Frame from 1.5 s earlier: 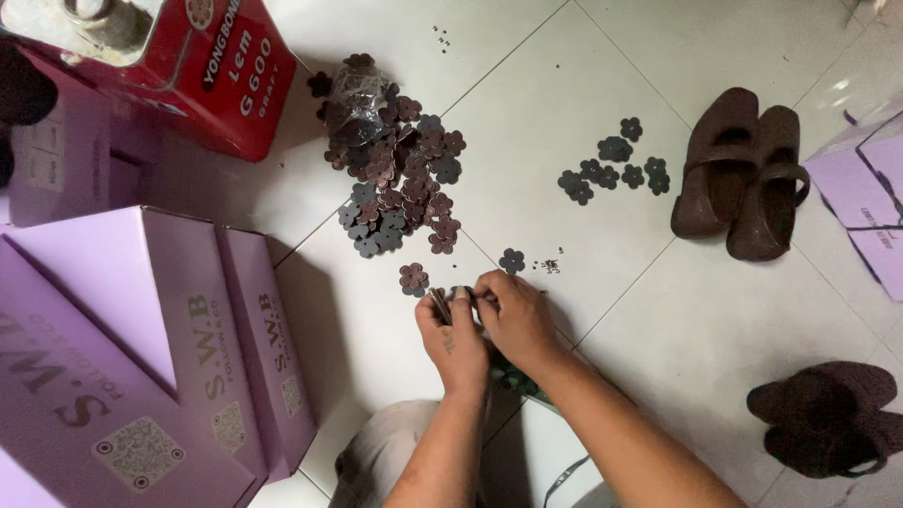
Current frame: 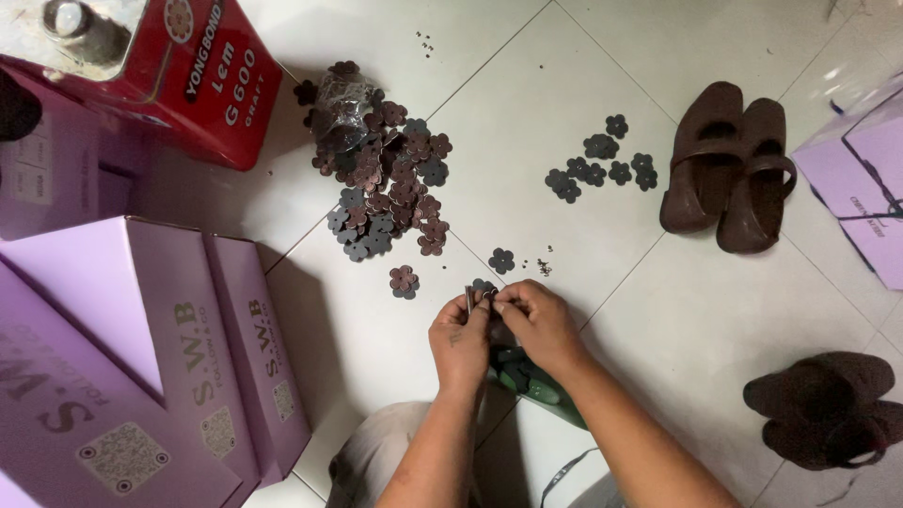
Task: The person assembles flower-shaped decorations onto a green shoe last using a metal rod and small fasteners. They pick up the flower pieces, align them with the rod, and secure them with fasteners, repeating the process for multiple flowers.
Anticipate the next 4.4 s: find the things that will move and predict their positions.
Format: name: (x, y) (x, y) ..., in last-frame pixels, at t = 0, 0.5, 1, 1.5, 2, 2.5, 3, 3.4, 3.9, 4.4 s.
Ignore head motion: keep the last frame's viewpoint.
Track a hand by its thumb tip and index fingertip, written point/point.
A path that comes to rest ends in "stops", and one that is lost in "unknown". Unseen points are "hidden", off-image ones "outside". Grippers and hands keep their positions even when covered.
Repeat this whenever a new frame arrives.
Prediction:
metal rod: (470, 301) (478, 301) (474, 301) (473, 302) (478, 304) (469, 306) (427, 296) (458, 298) (466, 300) (473, 300)
black flower piece: (492, 301) (493, 303) (502, 301) (499, 301) (499, 304) (499, 303) (461, 259) stops
left hand: (485, 301)/(488, 298) (491, 304)/(493, 297) (492, 304)/(492, 297) (495, 306)/(493, 299) (497, 309)/(496, 301) (489, 303)/(487, 297) (442, 296)/(440, 286) (474, 298)/(462, 294) (476, 301)/(467, 301) (479, 299)/(471, 295)
right hand: (503, 306)/(503, 299) (505, 314)/(508, 308) (511, 312)/(514, 296) (514, 311)/(513, 304) (512, 313)/(515, 303) (508, 311)/(507, 294) (477, 274)/(468, 268) (516, 385)/(524, 344) (512, 331)/(501, 306) (516, 329)/(498, 302)

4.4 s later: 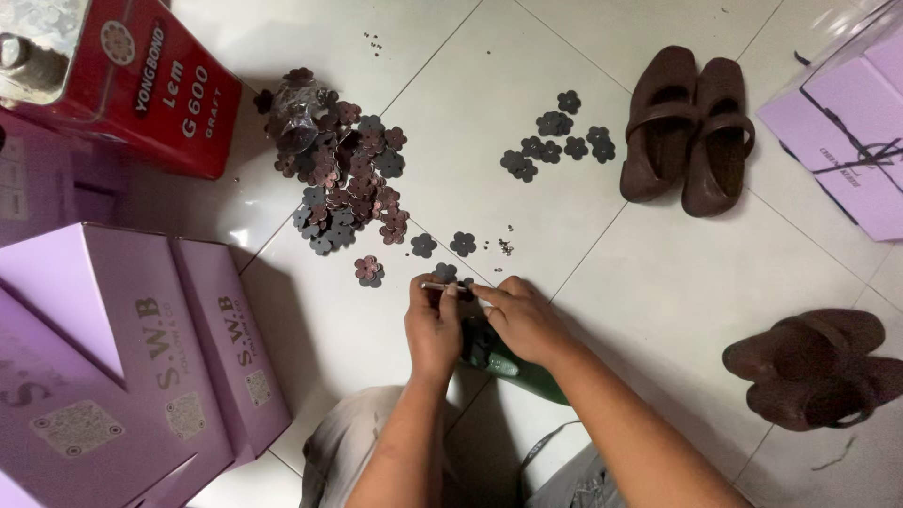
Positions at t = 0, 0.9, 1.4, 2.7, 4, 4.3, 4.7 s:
green shoe last: (514, 368) (507, 369) (515, 322) (553, 324) (553, 302) stops
metal rod: (444, 286) (468, 290) (460, 285) (423, 274) (389, 248) (394, 240) (402, 242)
left hand: (450, 285)/(443, 281) (462, 299)/(472, 278) (453, 292)/(461, 280) (431, 272)/(427, 271) (403, 245)/(402, 239) (407, 240)/(408, 240) (416, 246)/(413, 248)
right hand: (493, 312)/(475, 287) (522, 396)/(518, 341) (494, 324)/(519, 278) (532, 351)/(579, 301) (526, 308)/(573, 293) (523, 316)/(573, 291) (523, 316)/(577, 289)

